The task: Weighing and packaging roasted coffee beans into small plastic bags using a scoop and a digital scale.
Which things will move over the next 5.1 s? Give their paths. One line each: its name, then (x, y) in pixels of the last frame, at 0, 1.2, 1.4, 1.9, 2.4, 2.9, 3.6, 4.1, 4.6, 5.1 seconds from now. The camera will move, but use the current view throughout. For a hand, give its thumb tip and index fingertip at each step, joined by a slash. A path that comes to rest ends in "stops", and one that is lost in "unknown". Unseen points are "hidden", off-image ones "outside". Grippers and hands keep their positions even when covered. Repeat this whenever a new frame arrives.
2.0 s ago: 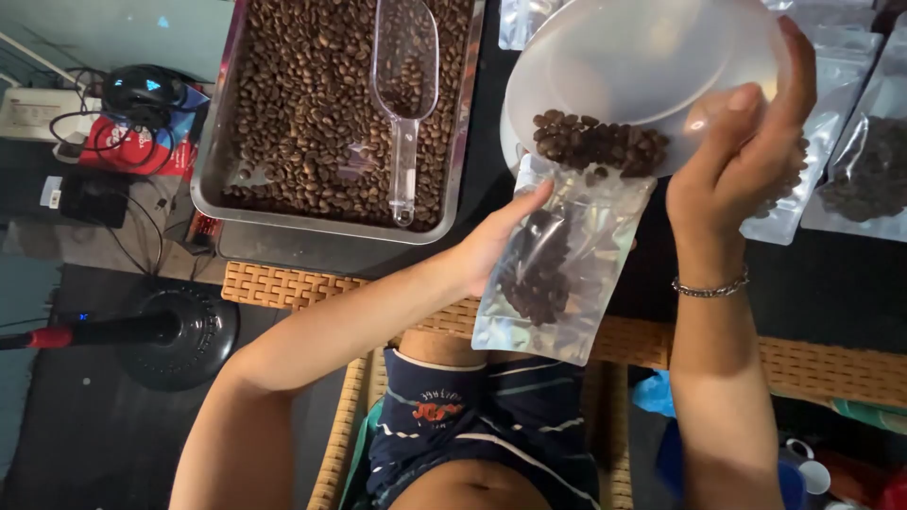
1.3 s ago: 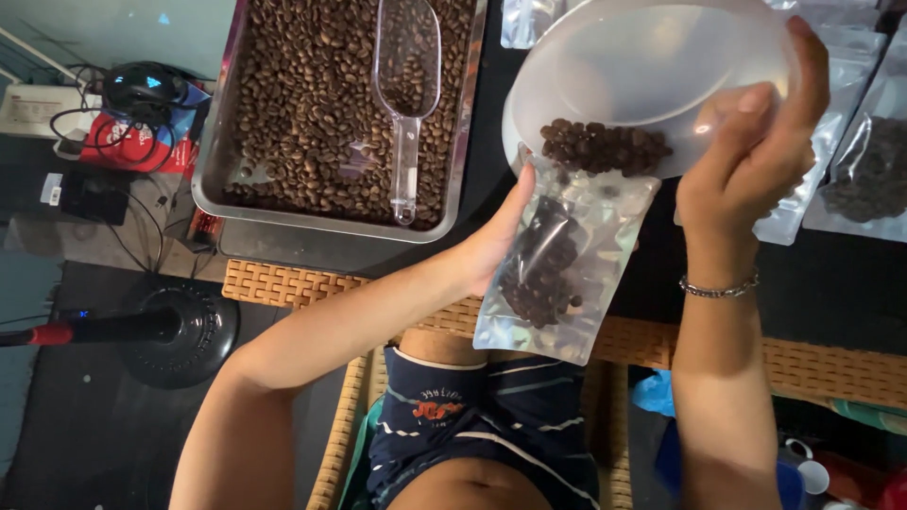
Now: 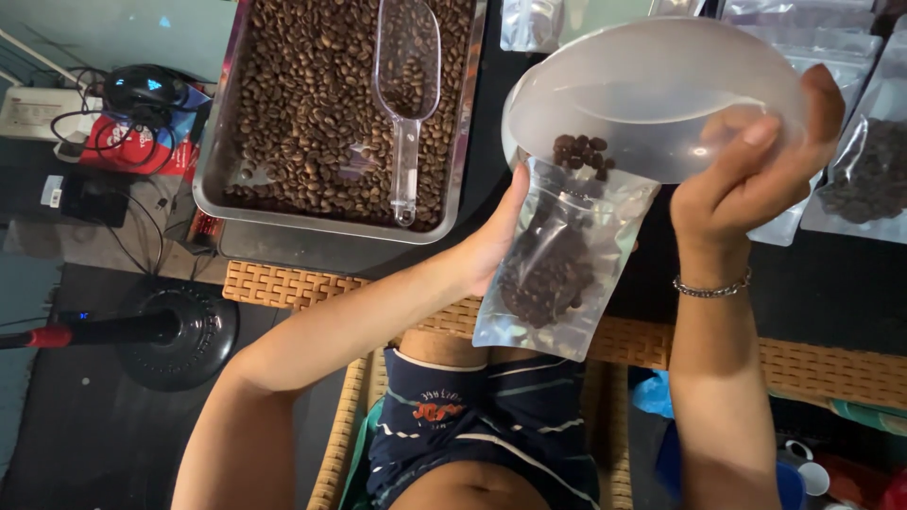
translucent plastic bowl: (652, 99) (570, 89) (571, 84) (571, 84) (571, 72) (571, 55) stops
clear silver zip pouch: (561, 259) (560, 263) (560, 263) (558, 261) (566, 155) (603, 106) (599, 117) (597, 136) (581, 184) (581, 175)
left hand: (521, 167)/(607, 192) (543, 180)/(593, 213) (543, 180)/(594, 213) (536, 172)/(592, 200) (477, 55)/(567, 36) (583, 140)/(585, 107) (568, 122)/(573, 117) (582, 134)/(584, 109) (569, 107)/(579, 86) (574, 114)/(575, 106)
right hand: (770, 126)/(818, 79) (645, 89)/(637, 77) (644, 81)/(615, 86) (652, 76)/(634, 87) (661, 176)/(599, 106) (589, 150)/(609, 109) (618, 108)/(623, 99) (616, 123)/(620, 117) (598, 123)/(611, 123) (634, 115)/(631, 118)

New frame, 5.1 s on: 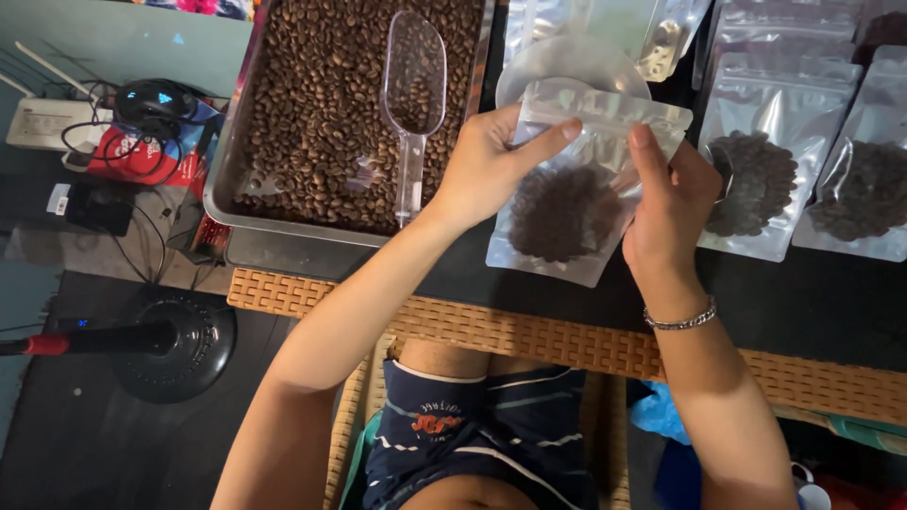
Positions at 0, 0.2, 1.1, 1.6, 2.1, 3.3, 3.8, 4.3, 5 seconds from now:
clear silver zip pouch: (581, 184) (580, 182) (575, 178) (584, 181) (581, 184) (607, 139) (601, 130) (601, 133) (591, 111)
left hand: (575, 126)/(576, 119) (578, 129)/(575, 124) (569, 114)/(501, 161) (551, 104)/(579, 131) (594, 135)/(586, 140) (590, 156)/(521, 182) (561, 107)/(499, 153) (533, 96)/(545, 85) (506, 84)/(512, 67)
right hand: (631, 129)/(628, 133) (607, 119)/(616, 110) (646, 124)/(657, 164) (663, 115)/(687, 177) (609, 132)/(626, 120) (680, 133)/(648, 98) (644, 126)/(619, 120) (685, 111)/(649, 87) (667, 113)/(624, 85)

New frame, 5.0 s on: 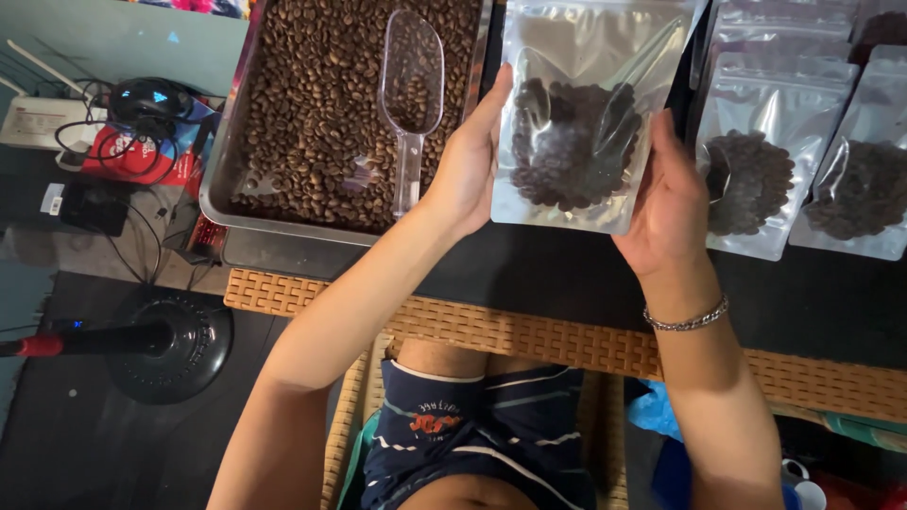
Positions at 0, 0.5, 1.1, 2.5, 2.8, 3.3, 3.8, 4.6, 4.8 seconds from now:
clear silver zip pouch: (588, 111) (590, 116) (590, 121) (773, 103) (875, 183) (855, 189) stops
left hand: (502, 84)/(508, 67) (507, 80)/(521, 71) (506, 85)/(514, 67) (552, 113)/(593, 86) (598, 159)/(626, 150) (633, 338)/(565, 311) (548, 305)/(504, 295) (535, 300)/(496, 294) (534, 300)/(494, 297)
right hand: (664, 113)/(621, 84) (689, 113)/(639, 72) (710, 118)/(639, 88) (801, 141)/(850, 111) (906, 223)/outside (883, 222)/outside (766, 84)/(790, 37) outside outside

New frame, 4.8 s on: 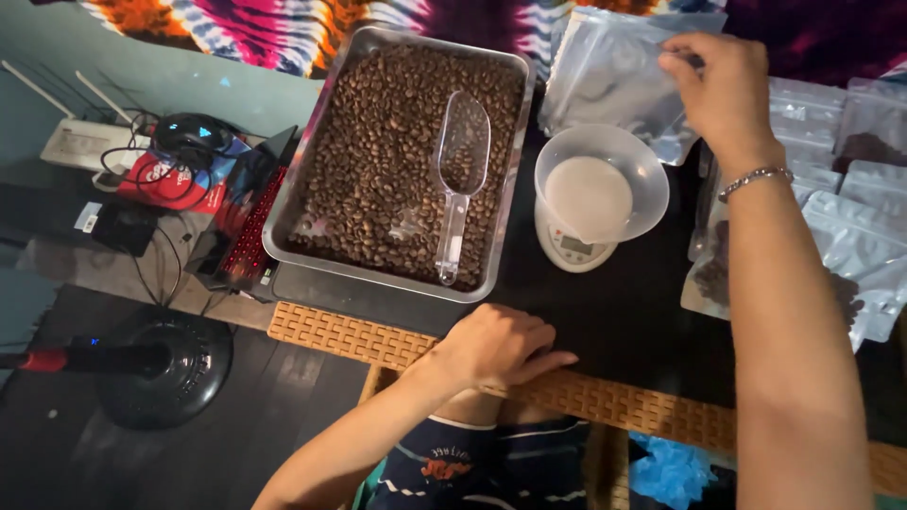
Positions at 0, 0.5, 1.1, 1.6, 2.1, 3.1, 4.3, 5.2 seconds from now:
clear silver zip pouch: (628, 78) (689, 57) (649, 346) (612, 307) (625, 379) (566, 391) (561, 390) (581, 366)
left hand: (570, 358)/(530, 351) (571, 361)/(527, 355) (557, 322)/(563, 330) (520, 295)/(540, 299) (588, 337)/(591, 338) (587, 324)/(585, 309) (588, 304)/(579, 298) (594, 292)/(573, 315)
right hand: (663, 59)/(662, 46) (751, 27)/(754, 26) (678, 314)/(673, 286) (684, 327)/(686, 302) (619, 332)/(661, 284) (611, 329)/(618, 314) (602, 325)/(594, 323) (628, 312)/(632, 304)

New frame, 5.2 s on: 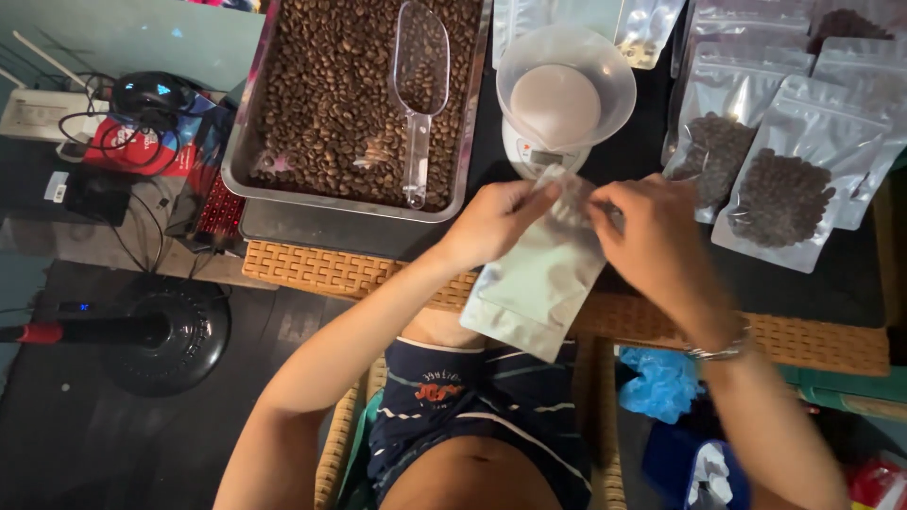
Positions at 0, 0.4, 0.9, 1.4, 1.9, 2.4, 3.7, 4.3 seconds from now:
clear silver zip pouch: (543, 266) (527, 280) (545, 248) (544, 251) (557, 250) (564, 250) (524, 292) (540, 257)
left hand: (553, 194)/(537, 222) (556, 219)/(528, 230) (570, 279)/(574, 172) (581, 325)/(600, 213) (560, 335)/(582, 215) (558, 304)/(568, 214) (490, 377)/(492, 288) (508, 255)/(512, 235)
right hand: (591, 214)/(594, 205) (581, 190)/(570, 246) (673, 177)/(587, 198) (619, 287)/(609, 272) (607, 288)/(587, 278) (590, 281)/(587, 246) (605, 256)/(619, 222) (581, 221)/(588, 196)

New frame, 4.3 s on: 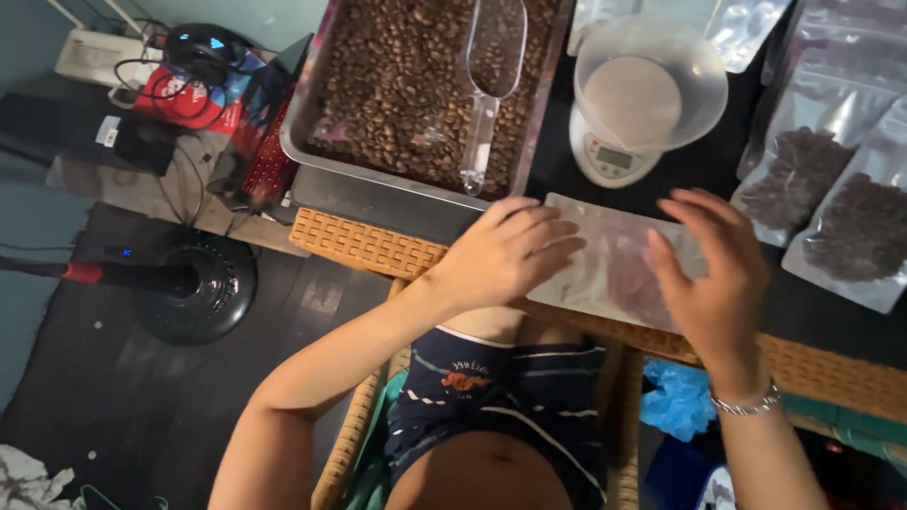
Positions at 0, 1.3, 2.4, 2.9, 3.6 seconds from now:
clear silver zip pouch: (616, 264) (597, 253) stops
clear plastic scoop: (490, 78) (507, 82) (461, 54) (459, 60) (464, 39)
left hand: (571, 255)/(579, 236) (330, 88)/(335, 75) (353, 124)/(370, 87) stops
right hand: (656, 228)/(669, 203) (540, 104)/(548, 80) (456, 104)/(444, 97) (413, 93)/(434, 44) (456, 116)/(443, 101)

